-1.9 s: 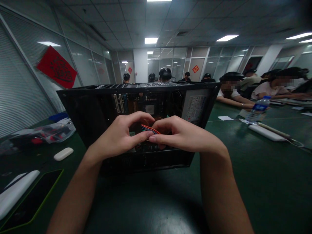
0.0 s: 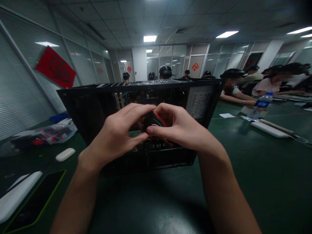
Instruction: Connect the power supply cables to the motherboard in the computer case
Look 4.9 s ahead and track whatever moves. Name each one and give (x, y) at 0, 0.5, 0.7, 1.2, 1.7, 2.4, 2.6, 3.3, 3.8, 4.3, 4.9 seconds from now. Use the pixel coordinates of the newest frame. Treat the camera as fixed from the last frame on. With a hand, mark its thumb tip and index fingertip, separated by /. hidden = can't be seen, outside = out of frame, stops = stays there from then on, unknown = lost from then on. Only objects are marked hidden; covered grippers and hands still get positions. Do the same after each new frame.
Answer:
multicolored power cable bundle with black connector: (156, 124) (156, 125) (154, 123) (153, 128) (153, 139) (153, 137) (152, 136) (149, 138) stops
left hand: (148, 131)/(155, 108) (149, 135)/(153, 114) (149, 134)/(151, 113) (147, 134)/(146, 113) (145, 133)/(149, 118) (146, 129)/(147, 124) (145, 127)/(145, 125) (145, 132)/(145, 131) stops
right hand: (145, 131)/(152, 122) (147, 133)/(153, 125) (146, 134)/(150, 124) (156, 112)/(149, 110) (146, 132)/(140, 131) (151, 128)/(146, 126) (152, 127)/(147, 126) (155, 133)/(153, 131) stops

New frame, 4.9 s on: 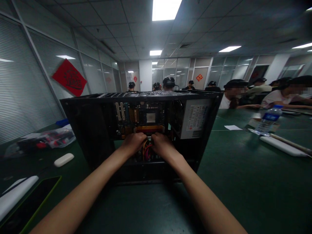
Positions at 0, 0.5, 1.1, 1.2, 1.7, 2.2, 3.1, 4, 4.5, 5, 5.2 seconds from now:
right hand: (154, 145)/(152, 142) (154, 144)/(152, 141) (155, 144)/(152, 141) (155, 144)/(152, 141) (152, 140)/(150, 139) (154, 141)/(151, 139) (153, 139)/(150, 138) (158, 140)/(154, 138) stops

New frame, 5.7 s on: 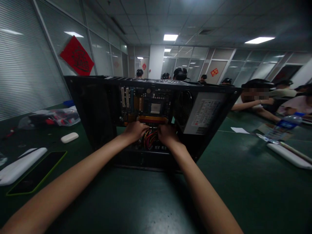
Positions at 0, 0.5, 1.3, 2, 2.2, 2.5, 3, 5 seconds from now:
black open computer case: (146, 123) (146, 123) (146, 123) (146, 123) (146, 123) (146, 123) (141, 122) (245, 124)
left hand: (147, 130)/(149, 130) (147, 130)/(150, 128) (148, 129)/(149, 129) (146, 130)/(149, 129) (145, 129)/(147, 127) (145, 133)/(144, 136) (127, 151)/(121, 148) (238, 152)/(236, 148)
right hand: (159, 130)/(157, 132) (160, 132)/(158, 132) (161, 133)/(157, 133) (158, 130)/(157, 132) (151, 128)/(154, 132) (148, 139)/(147, 140) (152, 154)/(162, 152) unknown

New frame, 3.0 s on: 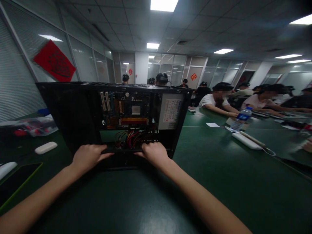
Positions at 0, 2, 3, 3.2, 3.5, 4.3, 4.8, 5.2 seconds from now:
black open computer case: (123, 125) (210, 119) (214, 122) (212, 122) (210, 123) (201, 123) (159, 129) (125, 129)
left hand: (111, 154)/(105, 153) (208, 143)/(207, 140) unknown

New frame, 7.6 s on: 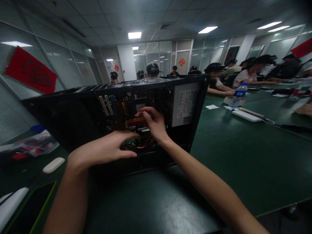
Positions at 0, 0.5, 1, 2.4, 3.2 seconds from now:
multicolored power cable bundle with black connector: (147, 138) (143, 141) (143, 134) (136, 143) (141, 133)
left hand: (135, 154)/(140, 137) (135, 155)/(140, 137) (132, 153)/(139, 135) (135, 141)/(138, 143) (137, 126)/(138, 123)
right hand: (143, 111)/(140, 112) (147, 108)/(145, 109) (148, 108)/(147, 108) (137, 121)/(136, 126) (147, 127)/(139, 127)

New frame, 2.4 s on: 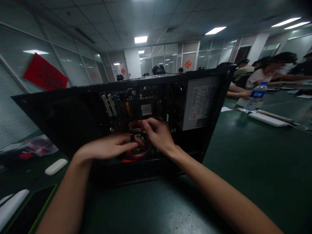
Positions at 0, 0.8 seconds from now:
multicolored power cable bundle with black connector: (139, 147) (146, 136)
left hand: (138, 144)/(142, 147) (141, 127)/(143, 123)
right hand: (142, 121)/(140, 127) (153, 129)/(144, 128)

